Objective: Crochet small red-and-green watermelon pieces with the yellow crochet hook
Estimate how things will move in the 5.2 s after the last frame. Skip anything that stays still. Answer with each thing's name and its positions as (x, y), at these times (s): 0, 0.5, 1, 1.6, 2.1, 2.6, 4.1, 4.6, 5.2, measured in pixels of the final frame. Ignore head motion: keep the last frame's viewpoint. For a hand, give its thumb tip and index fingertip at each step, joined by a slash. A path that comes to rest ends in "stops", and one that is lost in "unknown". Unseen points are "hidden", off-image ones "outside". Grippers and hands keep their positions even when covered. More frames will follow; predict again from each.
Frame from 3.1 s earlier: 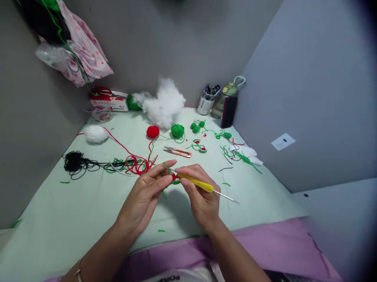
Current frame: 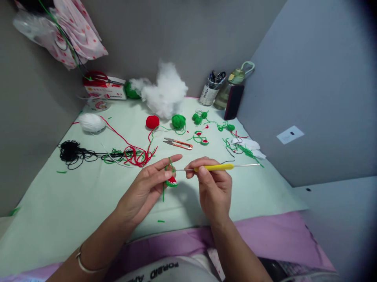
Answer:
yellow crochet hook: (214, 168) (213, 177) (194, 178) (187, 161) (191, 157) (192, 161) (187, 196) (189, 197) (179, 204)
red-and-green crochet watermelon piece: (171, 181) (172, 178) (174, 166) (168, 155) (169, 157) (169, 159) (163, 158) stops
left hand: (174, 170)/(179, 156) (176, 169)/(179, 157) (176, 155)/(177, 145) (168, 157)/(169, 140) (168, 153)/(170, 144) (170, 157)/(170, 145) (163, 159)/(157, 136) (159, 161)/(155, 138) (165, 158)/(160, 143)
right hand: (200, 165)/(193, 166) (192, 172)/(184, 168) (177, 172)/(174, 162) (170, 156)/(173, 154) (172, 158)/(174, 155) (172, 158)/(172, 157) (175, 177)/(162, 172) (175, 179)/(163, 176) (170, 181)/(157, 173)

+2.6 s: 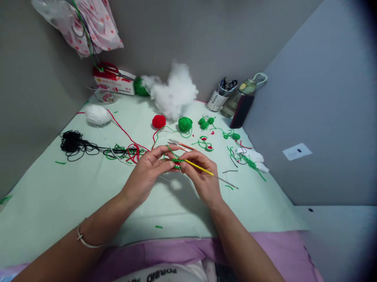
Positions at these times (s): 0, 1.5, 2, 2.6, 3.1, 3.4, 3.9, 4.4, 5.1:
yellow crochet hook: (201, 168) (195, 207) (197, 208) (184, 213) (199, 201) (194, 210) (189, 215) (191, 219) (192, 215)
left hand: (178, 161)/(179, 149) (170, 162)/(167, 138) (165, 164)/(165, 141) (173, 162)/(168, 145) (176, 166)/(172, 146) (168, 164)/(167, 146) (166, 165)/(168, 148) (172, 166)/(173, 152) (169, 166)/(169, 150)
right hand: (180, 163)/(180, 162) (182, 184)/(170, 178) (183, 186)/(172, 182) (175, 187)/(164, 178) (185, 180)/(174, 175) (180, 188)/(170, 181) (177, 189)/(166, 182) (180, 191)/(169, 184) (180, 187)/(168, 179)

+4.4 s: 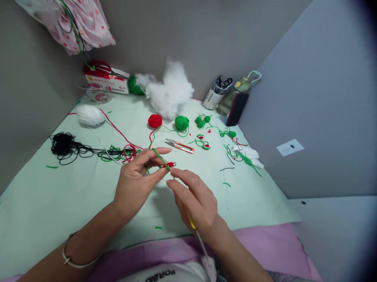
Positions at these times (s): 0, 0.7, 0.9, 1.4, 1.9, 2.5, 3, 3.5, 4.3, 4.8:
yellow crochet hook: (190, 219) (192, 215) (179, 218) (202, 201) (199, 215) (209, 205) (215, 201) (216, 194) (210, 184) (217, 173)
red-and-green crochet watermelon piece: (170, 165) (169, 164) (170, 163) (173, 169) (173, 174) (172, 169) (174, 170) (171, 171) (179, 175) (177, 173)
left hand: (170, 167)/(170, 152) (166, 166)/(166, 150) (168, 164)/(166, 144) (173, 170)/(172, 149) (175, 174)/(178, 153) (172, 171)/(175, 155) (175, 171)/(176, 151) (174, 172)/(176, 154) (180, 173)/(182, 162) (176, 171)/(177, 166)
right hand: (178, 191)/(167, 185) (179, 187)/(166, 180) (170, 190)/(159, 182) (182, 182)/(170, 178) (179, 190)/(168, 183) (189, 191)/(177, 184) (193, 190)/(182, 185) (194, 185)/(186, 183) (188, 175)/(184, 170) (200, 168)/(193, 166)

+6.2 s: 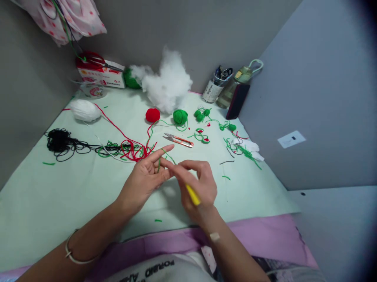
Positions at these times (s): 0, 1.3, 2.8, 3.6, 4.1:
yellow crochet hook: (193, 196) (213, 171) (187, 201) (212, 171) (212, 179)
red-and-green crochet watermelon piece: (173, 171) (173, 177) hidden (171, 178) (177, 180)
left hand: (178, 170)/(175, 146) (173, 171)/(176, 155) (178, 168)/(176, 151) (173, 169)/(175, 153) (180, 171)/(178, 151)
right hand: (180, 175)/(171, 167) (193, 170)/(185, 168) (180, 177)/(168, 171) (198, 169)/(192, 169) (189, 172)/(183, 170)

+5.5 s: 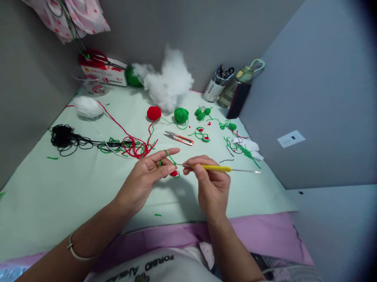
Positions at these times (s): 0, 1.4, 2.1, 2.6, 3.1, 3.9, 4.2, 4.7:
yellow crochet hook: (214, 168) (214, 168) (216, 177) (218, 174) (216, 174) (208, 167) (206, 173) (207, 169)
left hand: (178, 164)/(179, 149) (178, 171)/(174, 142) (179, 164)/(177, 147) (179, 165)/(176, 151) (179, 170)/(170, 141) (178, 165)/(172, 149) (177, 162)/(172, 150) (158, 143)/(162, 142)
right hand: (197, 164)/(191, 163) (197, 166)/(191, 166) (196, 168)/(189, 165) (198, 169)/(191, 168) (196, 171)/(188, 171) (192, 165)/(186, 166) (183, 168)/(182, 168) (182, 169)/(188, 168)

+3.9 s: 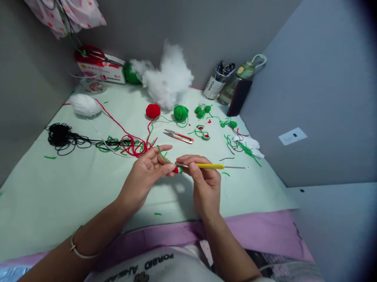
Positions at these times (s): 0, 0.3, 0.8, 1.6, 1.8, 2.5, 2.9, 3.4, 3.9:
yellow crochet hook: (208, 166) (205, 172) (206, 168) (211, 182) (214, 176) (216, 173) (211, 182) (218, 169) (186, 200)
left hand: (177, 164)/(171, 148) (176, 161)/(171, 149) (156, 142)/(161, 140) (181, 165)/(174, 152) (182, 169)/(172, 161) (179, 164)/(182, 153) stops
right hand: (191, 164)/(185, 165) (181, 167)/(181, 167) (181, 168)/(187, 167) (189, 170)/(183, 165) (193, 167)/(186, 164) (194, 166)/(187, 164) (186, 172)/(179, 164) (198, 166)/(192, 165) (181, 175)/(172, 166)

